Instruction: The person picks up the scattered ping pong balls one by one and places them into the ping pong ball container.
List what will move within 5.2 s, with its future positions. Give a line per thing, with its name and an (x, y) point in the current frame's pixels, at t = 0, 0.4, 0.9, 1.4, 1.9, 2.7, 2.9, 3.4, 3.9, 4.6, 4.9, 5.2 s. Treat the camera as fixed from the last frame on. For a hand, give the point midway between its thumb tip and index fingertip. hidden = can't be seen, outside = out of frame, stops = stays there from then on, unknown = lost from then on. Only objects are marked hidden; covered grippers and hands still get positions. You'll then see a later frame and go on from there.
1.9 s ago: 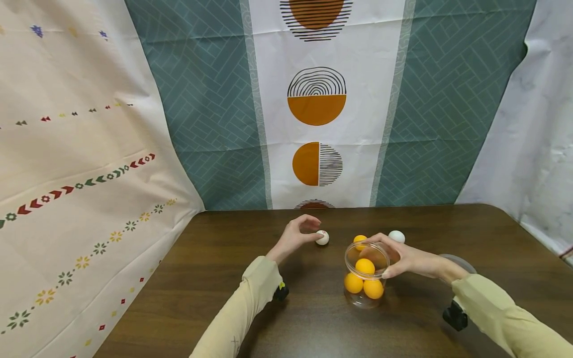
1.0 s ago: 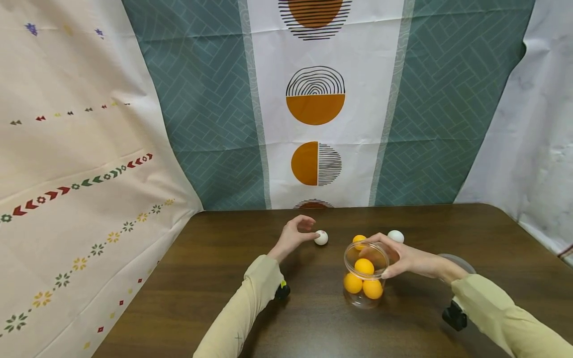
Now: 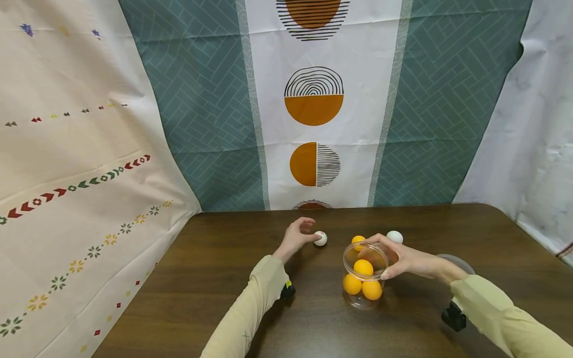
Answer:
white ping pong ball: (321, 239) (321, 239) (321, 239) (321, 239) (321, 239) (320, 238) (319, 238) (321, 238) (312, 235) (320, 231) (323, 230) (327, 228)
left hand: (315, 229) (315, 230) (318, 231) (319, 231) (319, 232) (321, 235) (321, 236) (322, 237) (313, 233) (321, 230) (324, 228) (328, 226)

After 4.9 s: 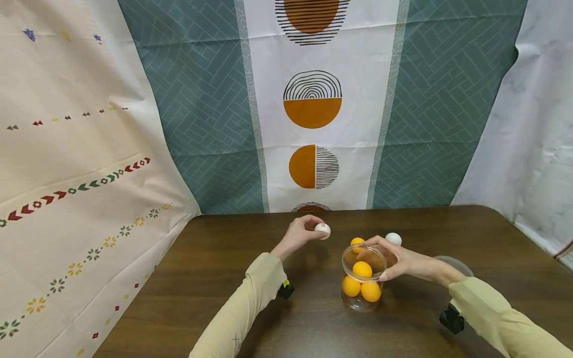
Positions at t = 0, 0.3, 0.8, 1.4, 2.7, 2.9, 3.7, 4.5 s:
white ping pong ball: (322, 232) (326, 229) (334, 229) (344, 231) (361, 248) (361, 249) (356, 287) (356, 287)
left hand: (323, 230) (327, 228) (334, 227) (344, 230) (362, 247) (363, 248) (363, 251) (348, 248)

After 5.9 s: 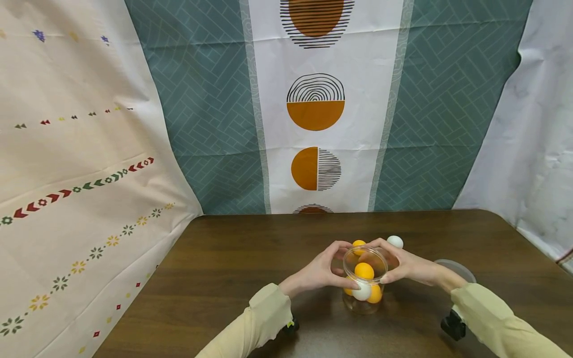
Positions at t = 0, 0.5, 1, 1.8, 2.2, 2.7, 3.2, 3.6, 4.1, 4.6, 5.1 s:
right hand: (370, 264) (368, 263) (364, 262) (363, 261) (363, 260) (372, 249) (380, 240) (390, 237) (397, 232) (403, 231) (404, 230)

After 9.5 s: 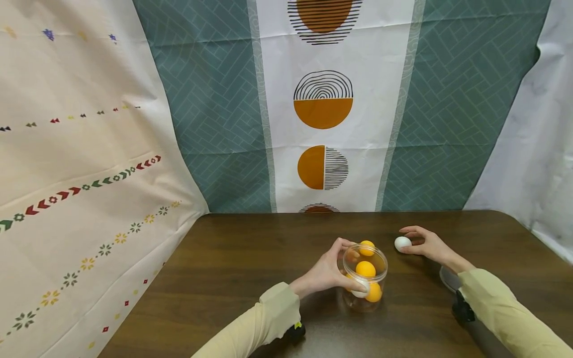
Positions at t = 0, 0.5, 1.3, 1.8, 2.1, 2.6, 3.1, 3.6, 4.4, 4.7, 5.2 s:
white ping pong ball: (403, 245) (402, 245) (403, 245) (399, 240) (394, 236) (388, 232) (383, 230) (375, 230) (369, 232) (368, 235) (367, 237)
right hand: (399, 239) (398, 241) (398, 244) (395, 238) (391, 234) (386, 231) (380, 230) (372, 230) (367, 232) (366, 234) (365, 237)

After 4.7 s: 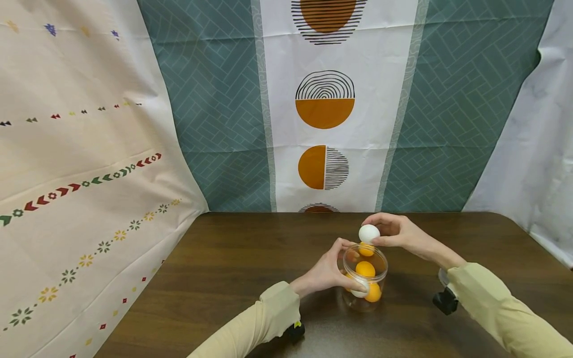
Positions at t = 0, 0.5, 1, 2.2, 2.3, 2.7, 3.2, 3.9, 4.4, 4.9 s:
white ping pong ball: (369, 235) (368, 237) (366, 240) (353, 266) stops
right hand: (367, 234) (366, 237) (364, 241) (366, 236) (367, 233) (372, 225) (377, 227) (375, 231) stops

